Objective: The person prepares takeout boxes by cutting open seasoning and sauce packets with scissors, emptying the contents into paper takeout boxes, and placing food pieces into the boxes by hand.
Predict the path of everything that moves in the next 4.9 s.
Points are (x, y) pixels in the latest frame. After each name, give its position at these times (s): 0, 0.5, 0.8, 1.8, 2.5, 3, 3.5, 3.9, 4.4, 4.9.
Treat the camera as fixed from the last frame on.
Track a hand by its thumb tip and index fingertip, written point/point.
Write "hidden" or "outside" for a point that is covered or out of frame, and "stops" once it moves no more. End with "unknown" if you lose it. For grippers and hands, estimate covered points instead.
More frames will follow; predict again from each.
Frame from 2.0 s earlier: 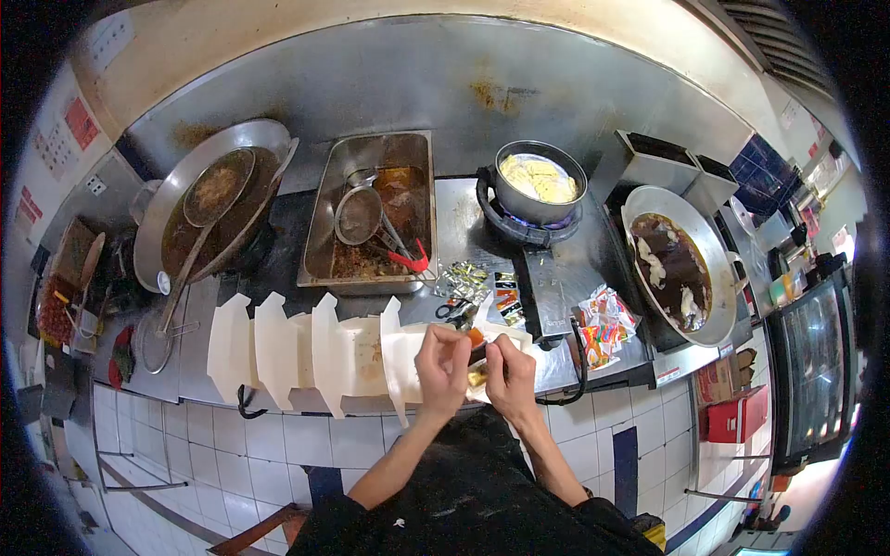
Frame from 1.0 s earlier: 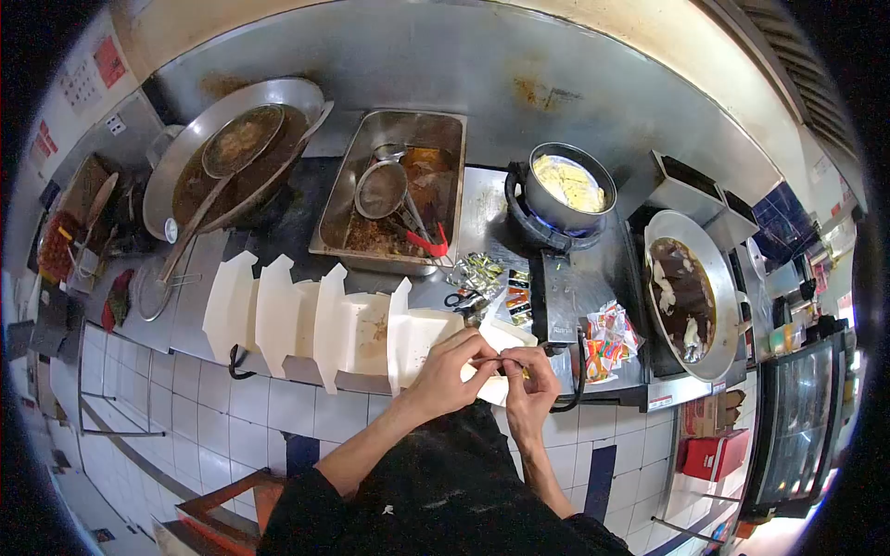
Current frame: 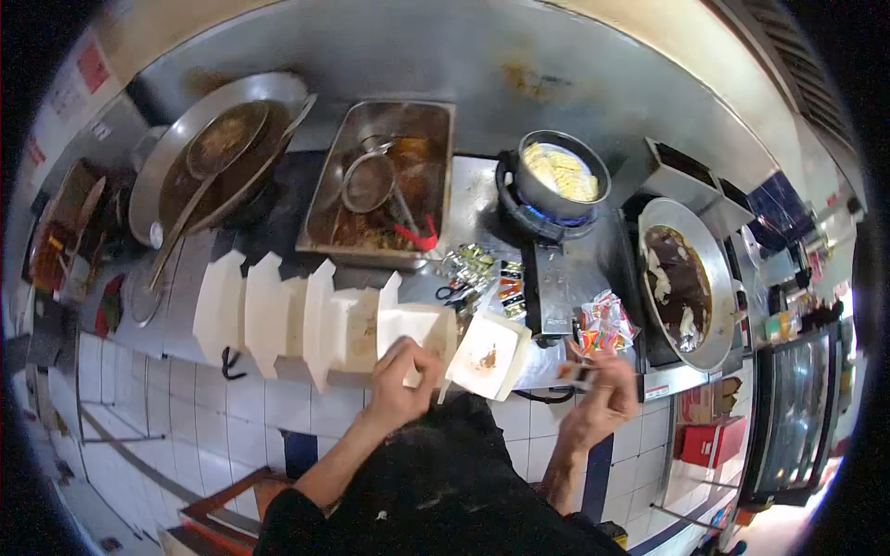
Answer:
black-handled scissors: (453, 293) (453, 293) (453, 293) (467, 288) (552, 319) (500, 313) (512, 306) (522, 300) (523, 293) (516, 292)
orange and black sauce packet strip: (576, 371) (528, 370) (618, 367) (576, 365) (552, 335) (557, 324) (554, 325) (554, 317) (553, 310) (544, 310)
left hand: (442, 366)/(437, 363) (528, 367)/(520, 361) (488, 333)/(484, 331) (455, 300)/(457, 285) (551, 333)/(560, 306) (479, 338)/(512, 288) (470, 320)/(509, 286) (470, 315)/(508, 285) (481, 304)/(518, 282) (473, 306)/(516, 272)
right hand: (604, 363)/(590, 367) (544, 356)/(534, 355) (637, 359)/(627, 356) (600, 357)/(591, 355) (567, 328)/(565, 321) (584, 329)/(587, 324) (573, 325)/(575, 318) (569, 314)/(572, 310) (577, 312)/(575, 297) (570, 311)/(562, 305)

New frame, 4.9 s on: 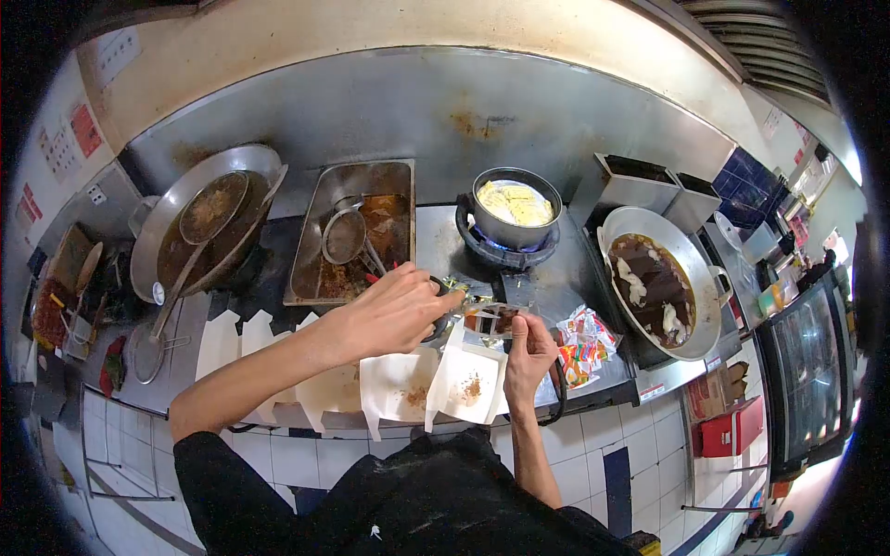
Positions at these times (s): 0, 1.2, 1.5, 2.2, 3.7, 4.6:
black-handled scissors: (456, 306) (464, 291) (463, 286) (467, 279) hidden (427, 328)
orange and black sauce packet strip: (494, 322) (482, 303) (479, 299) (480, 290) (494, 284) (509, 303)
left hand: (425, 325)/(457, 290) (434, 299)/(464, 276) (435, 298)/(465, 273) (448, 288)/(470, 267) (480, 309)/(474, 298) (491, 314)/(491, 312)
right hand: (517, 319)/(510, 315) (502, 299)/(497, 292) (496, 297)/(490, 290) (488, 286)/(481, 283) (517, 289)/(509, 280) (542, 305)/(530, 294)

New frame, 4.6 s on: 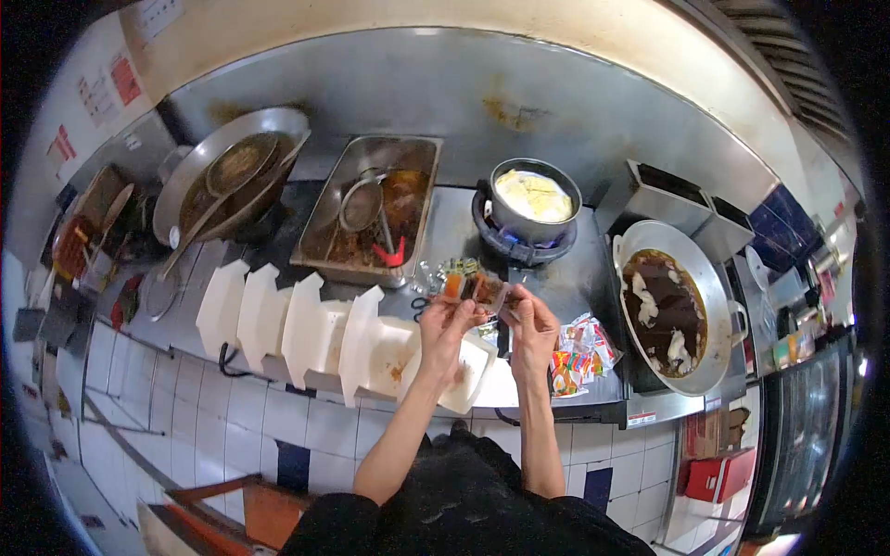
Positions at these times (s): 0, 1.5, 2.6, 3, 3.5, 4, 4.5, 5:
orange and black sauce packet strip: (492, 293) (492, 342) (445, 391) (448, 401) stops
orange and black sauce packet: (453, 286) (385, 384) stops
orange and black sauce packet strip: hidden (486, 309) (486, 309) (486, 309) (486, 309) (486, 309) (485, 300) (542, 336)
left hand: (469, 301)/(471, 299) (375, 402)/(380, 404) (445, 395)/(447, 399) (442, 396)/(444, 405) (438, 270)/(440, 269) (433, 304)/(433, 300) (485, 289)/(493, 280) (487, 298)/(485, 287)
right hand: (524, 301)/(516, 289) (515, 347)/(508, 339) (485, 400)/(486, 389) (475, 404)/(475, 396) (503, 386)/(502, 381) (491, 322)/(492, 310) (489, 316)/(490, 305) (536, 339)/(539, 336)

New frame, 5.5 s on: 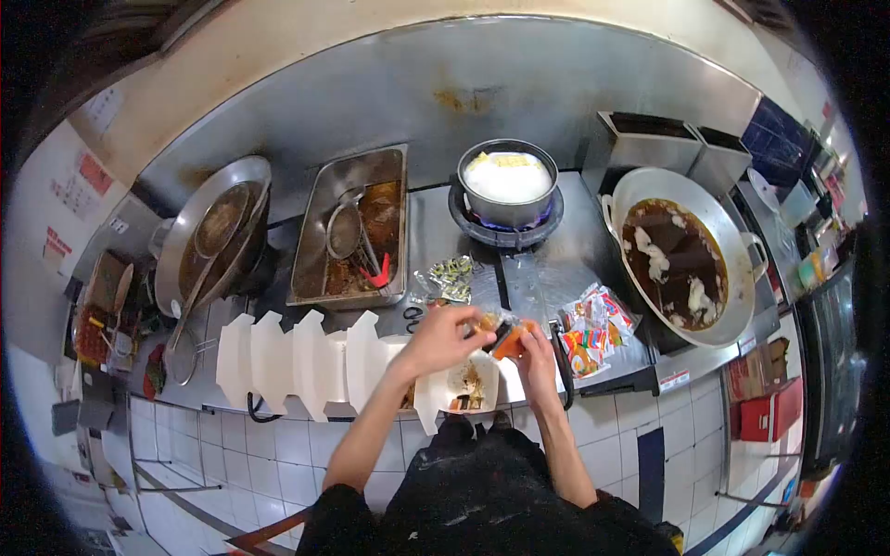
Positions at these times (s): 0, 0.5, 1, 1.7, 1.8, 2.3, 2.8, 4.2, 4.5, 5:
orange and black sauce packet strip: (503, 339) (518, 361) (566, 365) (557, 370) (555, 367) (548, 355) (542, 365) (583, 363) (587, 359) (594, 362)
silver seasoning packet: (483, 322) (490, 349) (466, 354) (480, 329) (475, 295) (501, 307) stops
left hand: (491, 338)/(482, 324) (514, 357)/(504, 340) (471, 366)/(461, 356) (479, 330)/(475, 324) (477, 299)/(468, 291) (542, 340)/(542, 334) (545, 357)/(539, 355) (568, 361)/(563, 352) (584, 353)/(582, 346) (573, 362)/(570, 358)
right hand: (524, 331)/(513, 322) (526, 352)/(522, 351) (581, 360)/(578, 355) (572, 361)/(567, 363) (570, 358)/(566, 361) (556, 346)/(553, 346) (556, 350)/(550, 354) (601, 348)/(592, 353) (597, 346)/(590, 334) (615, 341)/(604, 345)

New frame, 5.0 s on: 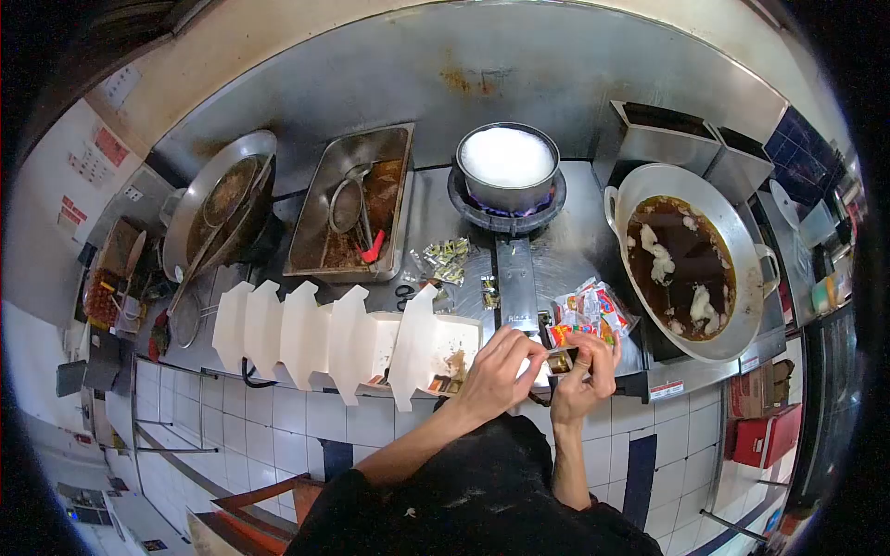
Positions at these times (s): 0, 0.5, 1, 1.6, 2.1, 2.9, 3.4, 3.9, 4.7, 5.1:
orange and black sauce packet strip: (560, 361) (576, 367) (588, 374) (604, 379) (597, 383) (576, 386) (565, 376) (550, 378) (564, 366) (543, 363)
left hand: (538, 358)/(534, 353) (578, 362)/(577, 347) (558, 370)/(553, 366) (524, 340)/(527, 349) (525, 340)/(523, 351) (534, 367)/(534, 357) (558, 373)/(552, 367) (525, 381)/(519, 375) (408, 290)/(410, 282) (415, 298)/(417, 282)
right hand: (586, 341)/(574, 344) (600, 356)/(589, 360) (618, 361)/(604, 366) (630, 367)/(620, 370) (622, 369)/(614, 371) (598, 373)/(592, 376) (570, 364)/(568, 365) (577, 353)/(569, 360) (585, 351)/(576, 361) (566, 348)/(560, 359)

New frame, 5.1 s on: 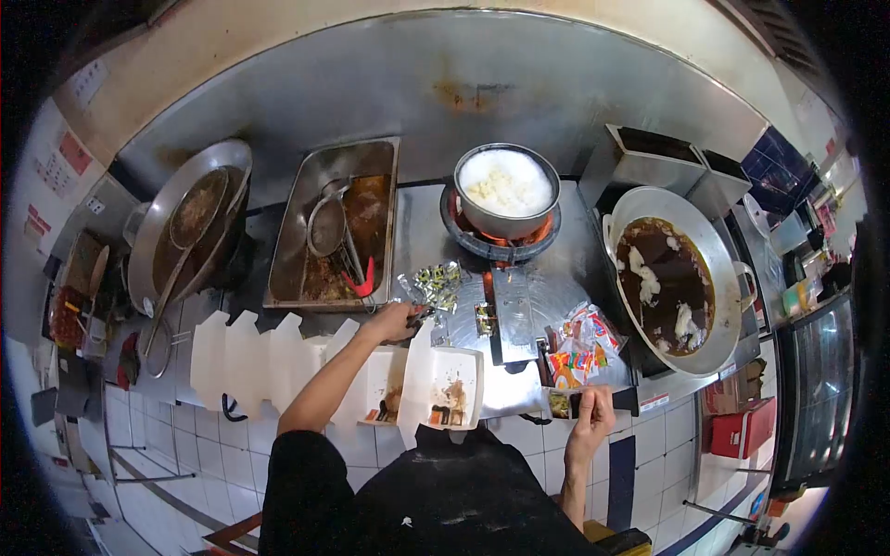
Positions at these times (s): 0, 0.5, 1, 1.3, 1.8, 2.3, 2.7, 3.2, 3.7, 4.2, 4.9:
black-handled scissors: (414, 318) (403, 305) (563, 386) (583, 387) (539, 386) (584, 384) (557, 368) (547, 364) (562, 378) (556, 380) (522, 376)
orange and black sauce packet strip: (566, 404) (557, 387) (571, 398) (594, 398) (605, 388) (591, 374) (568, 382) (557, 376) (568, 371) (592, 375) (573, 377)
left hand: (409, 329)/(410, 312) (405, 315)/(407, 287) (545, 403)/(565, 373) (585, 408)/(593, 376) (525, 410)/(557, 364) (569, 406)/(613, 383) (546, 384)/(566, 354) (553, 380)/(553, 357) (563, 381)/(562, 362) (546, 397)/(572, 354) (500, 399)/(530, 358)
right hand: (589, 390)/(581, 399) (579, 376)/(572, 380) (583, 384)/(574, 388) (597, 397)/(595, 392) (616, 384)/(612, 381) (595, 370)/(595, 367) (577, 372)/(578, 371) (568, 374)/(568, 363) (576, 376)/(572, 362) (601, 372)/(601, 365) (585, 372)/(589, 367)

